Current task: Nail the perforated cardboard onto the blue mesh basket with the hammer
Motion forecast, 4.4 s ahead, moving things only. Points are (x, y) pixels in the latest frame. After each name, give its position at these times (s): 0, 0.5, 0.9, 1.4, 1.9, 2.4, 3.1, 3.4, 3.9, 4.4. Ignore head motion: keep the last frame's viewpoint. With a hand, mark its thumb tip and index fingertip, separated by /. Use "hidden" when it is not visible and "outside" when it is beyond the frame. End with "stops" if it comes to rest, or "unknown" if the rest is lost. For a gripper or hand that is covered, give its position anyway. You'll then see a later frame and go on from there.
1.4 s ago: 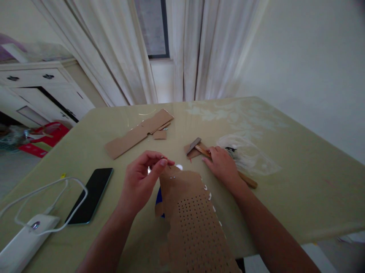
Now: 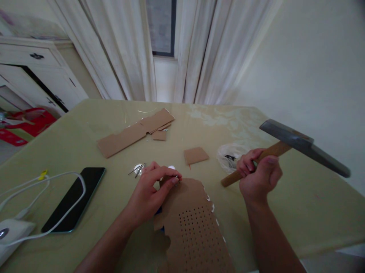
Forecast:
right hand: (272, 153)/(252, 160) (268, 154)/(250, 161) (268, 153)/(249, 160) (268, 154)/(249, 160) (268, 154)/(248, 160) (268, 154)/(248, 161) (268, 154)/(248, 161) (266, 154)/(248, 161) stops

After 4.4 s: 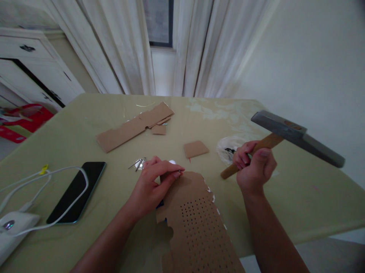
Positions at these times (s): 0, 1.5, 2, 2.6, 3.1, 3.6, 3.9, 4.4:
hammer with wooden handle: (272, 140) (213, 169) (214, 164) (210, 171) (209, 167) (210, 166) (207, 170) (207, 170)
left hand: (179, 172)/(185, 171) (180, 173)/(182, 174) (180, 173)/(182, 173) (181, 173)/(183, 176) (181, 175)/(183, 177) (182, 177)/(183, 174) (184, 181)/(184, 169) (184, 182)/(184, 170)
right hand: (265, 146)/(246, 153) (210, 175)/(223, 187) (207, 171)/(220, 183) (206, 174)/(219, 185) (205, 172)/(216, 183) (205, 171)/(216, 184) (204, 174)/(214, 185) (202, 175)/(212, 188)

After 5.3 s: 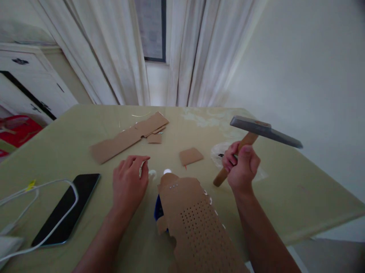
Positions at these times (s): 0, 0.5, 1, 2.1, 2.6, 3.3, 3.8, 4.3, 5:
hammer with wooden handle: (248, 140) (255, 145) (254, 145) (252, 145) stops
small metal nail: hidden hidden (134, 168) (177, 181) (180, 182) stops
left hand: (147, 162)/(150, 158) (129, 169)/(130, 172) (133, 165)/(133, 170) (173, 178)/(176, 177) (174, 179)/(180, 179) (176, 181)/(182, 181) stops
right hand: (245, 142)/(232, 153) (250, 149)/(236, 160) (245, 149)/(235, 160) stops

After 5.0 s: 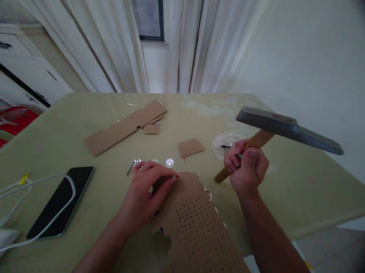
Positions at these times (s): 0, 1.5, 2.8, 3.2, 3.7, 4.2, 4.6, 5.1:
hammer with wooden handle: (261, 139) (211, 169) (209, 165) (208, 167) (210, 169) (210, 168) (206, 170) (228, 137)
left hand: (171, 177)/(177, 178) (179, 174)/(182, 174) (179, 174)/(182, 174) (179, 175)/(182, 174) (183, 183)/(182, 164) (182, 182)/(182, 163) (182, 182)/(181, 162) (169, 164)/(171, 163)
right hand: (250, 145)/(236, 155) (209, 172)/(225, 186) (206, 170)/(219, 184) (206, 170)/(218, 185) (207, 173)/(218, 188) (204, 172)/(214, 186) (202, 174)/(210, 187) (224, 139)/(226, 159)

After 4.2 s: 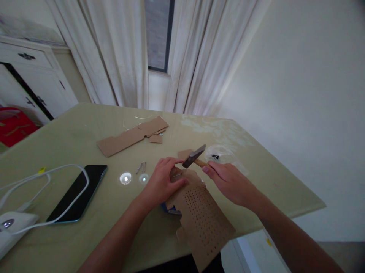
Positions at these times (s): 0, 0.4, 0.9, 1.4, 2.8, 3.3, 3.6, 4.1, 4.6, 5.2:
hammer with wooden handle: (205, 165) (202, 168) (217, 143) (238, 148) (239, 148) (239, 148) (239, 148) (238, 148) (237, 145) (234, 144)
perforated cardboard sheet: (199, 214) (199, 214) (199, 209) (196, 198) (186, 203) (189, 204) (189, 205) stops
left hand: (184, 178)/(184, 163) (184, 178)/(184, 162) (175, 163)/(175, 165) (176, 162)/(174, 171) (174, 161)/(170, 166) (175, 165)/(172, 168) (176, 166)/(173, 169) (169, 158)/(168, 161) (142, 153)/(139, 154) (144, 161)/(142, 163)
right hand: (201, 167)/(208, 179) (199, 170)/(205, 181) (215, 143)/(216, 158) (236, 150)/(225, 159) (239, 149)/(228, 159) (239, 149)/(227, 159) (238, 149)/(227, 158) (239, 149)/(227, 158) (236, 147)/(226, 156) (232, 146)/(223, 155)

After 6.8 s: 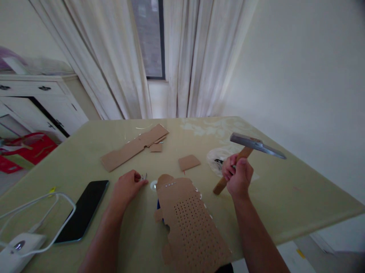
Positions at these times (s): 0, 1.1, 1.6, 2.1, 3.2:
hammer with wooden handle: (244, 154) (241, 158) stops
small metal nail: (141, 179) (143, 172) (179, 178) stops
left hand: (145, 180)/(141, 180) (144, 164)/(144, 168) (177, 172)/(178, 174) (172, 172)/(176, 175) (175, 175)/(177, 175)
right hand: (242, 157)/(232, 166) (239, 161)/(229, 168) (238, 161)/(228, 169) stops

